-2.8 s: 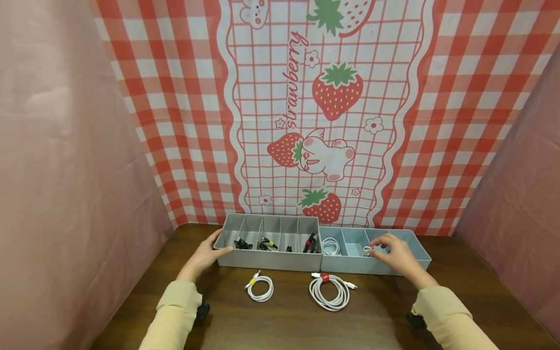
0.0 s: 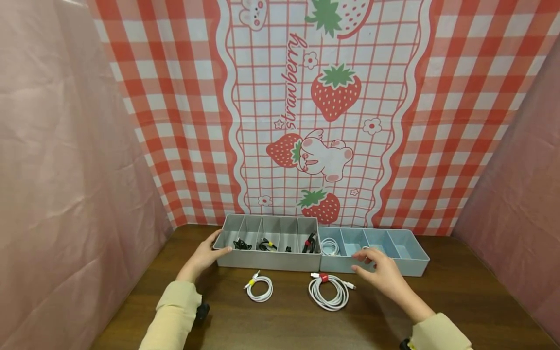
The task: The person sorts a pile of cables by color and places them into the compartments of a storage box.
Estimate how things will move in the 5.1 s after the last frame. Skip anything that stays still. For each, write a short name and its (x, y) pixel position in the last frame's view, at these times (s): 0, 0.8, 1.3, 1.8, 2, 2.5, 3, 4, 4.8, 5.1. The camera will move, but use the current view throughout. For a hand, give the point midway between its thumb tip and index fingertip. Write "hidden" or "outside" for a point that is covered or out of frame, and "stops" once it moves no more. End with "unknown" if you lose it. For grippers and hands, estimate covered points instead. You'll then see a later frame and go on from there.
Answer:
coiled white cable with red tie: (329, 292) (329, 292) (329, 292) (329, 292) (328, 291) (330, 295) (330, 296) (335, 296) (342, 285) (345, 281)
right hand: (357, 262) (346, 271) (343, 276) (340, 280) (339, 281) (340, 283) (340, 281) (344, 279) (351, 272) (354, 268)

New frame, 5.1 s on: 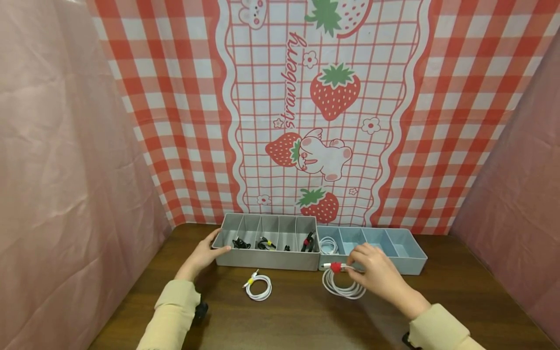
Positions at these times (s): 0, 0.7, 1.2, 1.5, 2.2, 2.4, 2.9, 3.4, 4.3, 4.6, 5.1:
coiled white cable with red tie: (344, 280) (352, 272) (358, 265) (361, 261) (371, 248) (375, 245) (381, 237) (385, 232) (386, 228) (387, 230) (386, 235)
right hand: (352, 267) (362, 259) (367, 252) (367, 247) (377, 235) (386, 233) (395, 226) (399, 222) (401, 219) (401, 221) (400, 225)

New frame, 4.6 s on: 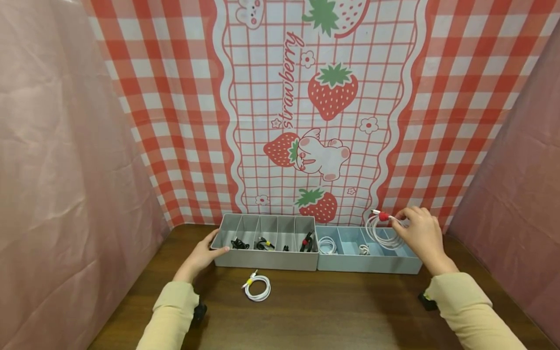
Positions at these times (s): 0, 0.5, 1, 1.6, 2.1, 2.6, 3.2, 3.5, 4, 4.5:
coiled white cable with red tie: (385, 229) (385, 234) (383, 238) (379, 240) stops
right hand: (399, 221) (398, 224) (395, 227) (389, 232) (388, 235) (389, 236) (391, 232) (389, 229) (377, 225) (362, 224)

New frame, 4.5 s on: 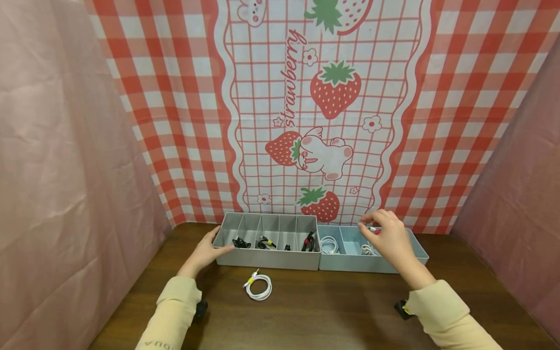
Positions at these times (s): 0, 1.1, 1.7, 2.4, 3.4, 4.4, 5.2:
right hand: (365, 224) (322, 242) (303, 253) (285, 263) (272, 281) (273, 297) (280, 298)

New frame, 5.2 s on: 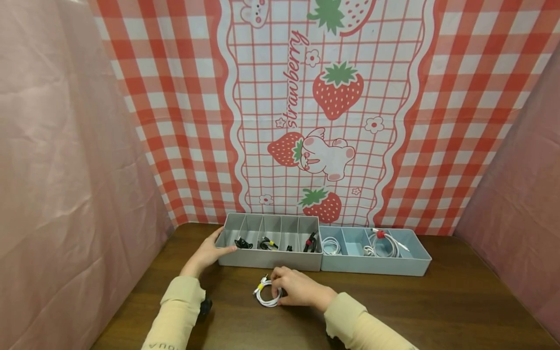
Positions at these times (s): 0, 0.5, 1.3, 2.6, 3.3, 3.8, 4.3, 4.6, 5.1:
coiled white cable with yellow tie: (268, 292) (270, 291) (277, 291) (297, 284) (309, 270) (319, 261) (330, 253) (336, 248) (345, 242)
right hand: (282, 299) (283, 294) (287, 285) (303, 276) (318, 263) (329, 254) (342, 249) (348, 245) (359, 239)

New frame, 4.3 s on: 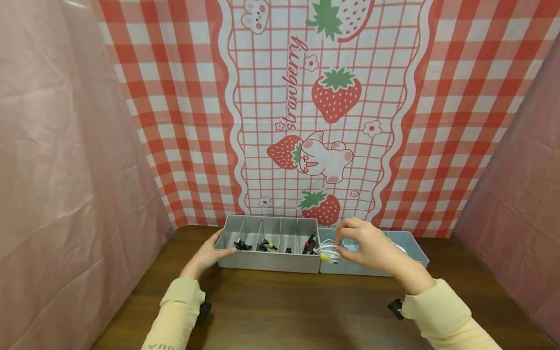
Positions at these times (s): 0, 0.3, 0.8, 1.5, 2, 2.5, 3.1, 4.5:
coiled white cable with yellow tie: (329, 254) (334, 249) (343, 243) (358, 235) (370, 230) (383, 225) (398, 225) (418, 236)
right hand: (340, 250) (346, 246) (357, 240) (372, 234) (384, 230) (398, 224) (414, 225) (432, 235)

